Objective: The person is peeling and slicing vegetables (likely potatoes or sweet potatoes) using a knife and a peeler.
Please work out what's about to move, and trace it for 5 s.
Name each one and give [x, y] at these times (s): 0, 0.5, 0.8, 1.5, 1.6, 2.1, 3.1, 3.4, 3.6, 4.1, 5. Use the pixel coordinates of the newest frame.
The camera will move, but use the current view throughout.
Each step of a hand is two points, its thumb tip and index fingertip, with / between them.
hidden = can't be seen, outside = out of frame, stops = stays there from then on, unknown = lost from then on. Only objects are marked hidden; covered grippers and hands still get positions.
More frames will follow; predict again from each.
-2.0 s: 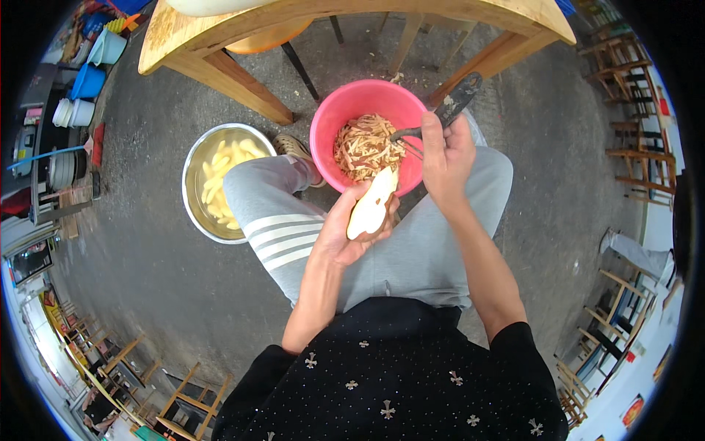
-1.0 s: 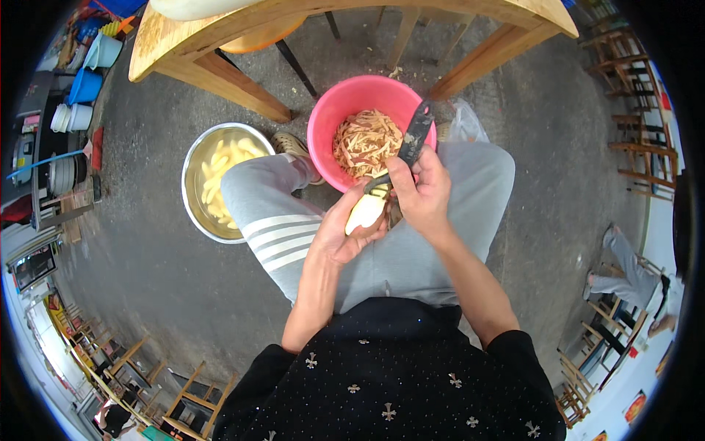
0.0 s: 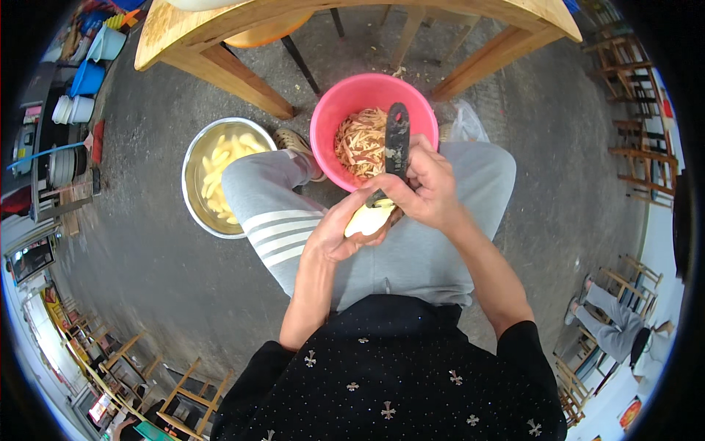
sweet potato: [371, 218] [366, 211] [365, 196] [370, 203] [368, 204] [357, 184] [370, 190] [364, 185] [369, 185] [365, 186] [375, 197]
black Y-shaped peeler: [394, 160] [418, 149] [434, 148] [397, 162] [413, 168] [432, 159] [413, 131] [419, 140] [394, 157] [429, 143] [415, 147]
left hand: [362, 185]/[388, 200] [364, 181]/[389, 193] [358, 171]/[381, 173] [355, 172]/[377, 173] [357, 172]/[382, 175] [344, 168]/[369, 168] [350, 172]/[376, 170] [347, 166]/[372, 165] [347, 166]/[372, 161] [349, 164]/[378, 164] [356, 177]/[381, 170]
right hand: [374, 182]/[404, 179] [418, 141]/[407, 136] [434, 142]/[418, 141] [381, 172]/[386, 172] [395, 172]/[401, 165] [429, 153]/[420, 152] [408, 127]/[404, 129] [412, 132]/[408, 133] [390, 155]/[383, 153] [423, 139]/[419, 134] [404, 148]/[405, 147]

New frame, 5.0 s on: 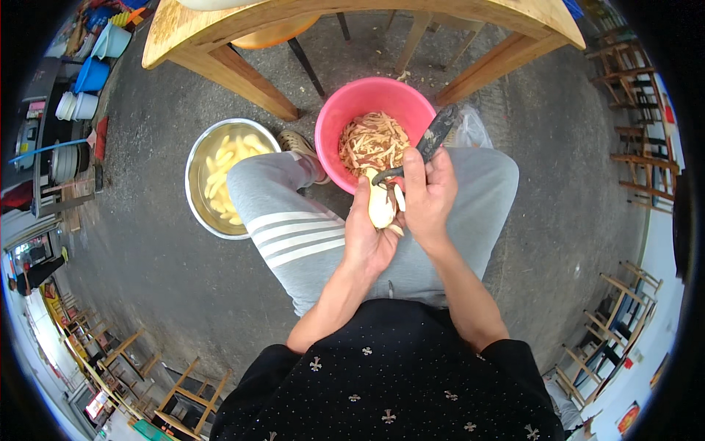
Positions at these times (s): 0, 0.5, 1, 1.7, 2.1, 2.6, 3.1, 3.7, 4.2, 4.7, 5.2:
sweet potato: [380, 201] [378, 191] [381, 203] [387, 200] [393, 207] [392, 207] [387, 205] [360, 172] [379, 172] [379, 192] [380, 197]
black Y-shaped peeler: [421, 152] [412, 158] [415, 141] [442, 118] [430, 136] [435, 135] [434, 141] [420, 176] [434, 164] [441, 159] [450, 154]
left hand: [362, 180]/[387, 174] [364, 170]/[384, 166] [369, 174]/[392, 173] [382, 182]/[391, 182] [398, 200]/[395, 187] [400, 203]/[392, 188] [404, 207]/[392, 186] [340, 168]/[353, 156] [368, 176]/[358, 164] [379, 192]/[385, 167] [363, 182]/[397, 174]
right hand: [411, 153]/[412, 152] [403, 160]/[399, 156] [412, 139]/[405, 138] [437, 110]/[429, 110] [430, 123]/[419, 125] [439, 119]/[425, 119] [438, 123]/[424, 127] [432, 159]/[419, 166] [448, 144]/[436, 149] [458, 136]/[444, 142] [462, 140]/[447, 142]

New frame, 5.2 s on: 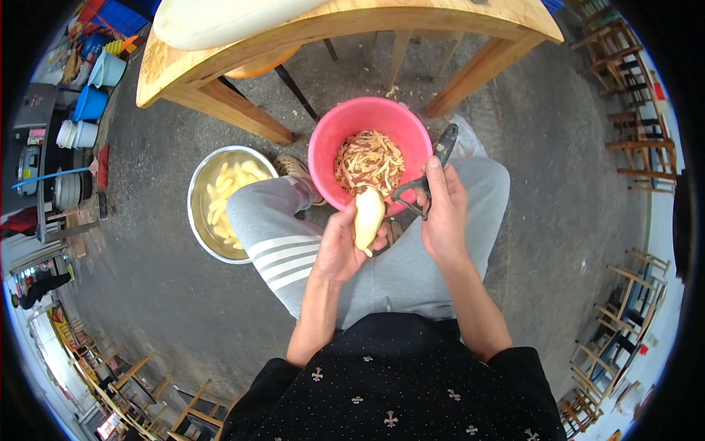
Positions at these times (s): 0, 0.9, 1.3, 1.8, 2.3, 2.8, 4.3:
black Y-shaped peeler: [430, 172] [396, 201] [388, 198] [381, 177] [382, 157] [382, 160] [401, 184]
right hand: [440, 157]/[426, 160] [386, 214]/[387, 199] [378, 209]/[378, 201] [377, 175]/[375, 180] [374, 152]/[370, 160] [380, 150]/[374, 156] [392, 190]/[389, 186]

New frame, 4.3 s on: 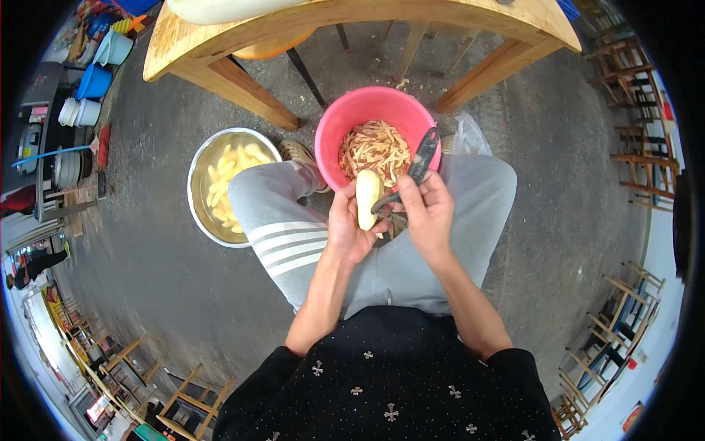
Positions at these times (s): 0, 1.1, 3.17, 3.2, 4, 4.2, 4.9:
sweet potato: [368, 198] [376, 213] [387, 215] [387, 214] [384, 202] [384, 204] [372, 196]
black Y-shaped peeler: [413, 174] [385, 149] [396, 148] [396, 149] [445, 141] [454, 139] outside
left hand: [356, 184]/[384, 179] [361, 185]/[393, 195] [374, 191]/[403, 201] [375, 190]/[401, 203] [386, 208]/[387, 186] [393, 207]/[387, 182] [373, 192]/[378, 177]
right hand: [404, 180]/[401, 176] [387, 140]/[384, 151] [396, 136]/[392, 146] [396, 137]/[391, 146] [437, 139]/[435, 136] [453, 136]/[450, 133] outside/[531, 0]

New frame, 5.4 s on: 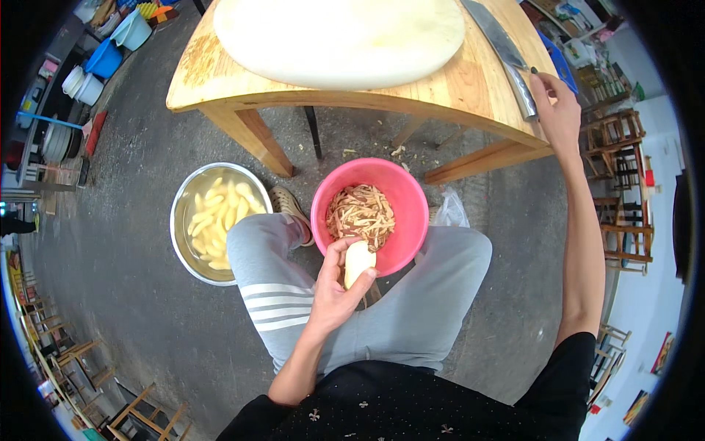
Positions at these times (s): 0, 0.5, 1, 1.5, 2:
sweet potato: [359, 263] [355, 269] [368, 285] [372, 280] [369, 278]
black Y-shaped peeler: [535, 75] [552, 102] [572, 147] stops
steel cleaver: [503, 51] [540, 70] [425, 201] [325, 296] [316, 316]
left hand: [377, 270]/[363, 239] [368, 275]/[356, 250] [368, 280]/[379, 268] [361, 295]/[371, 283] [353, 296]/[360, 270]
right hand: [534, 82]/[542, 81] [534, 71]/[534, 74] [452, 293]/[453, 279] [406, 330]/[406, 307] [407, 329]/[402, 308]

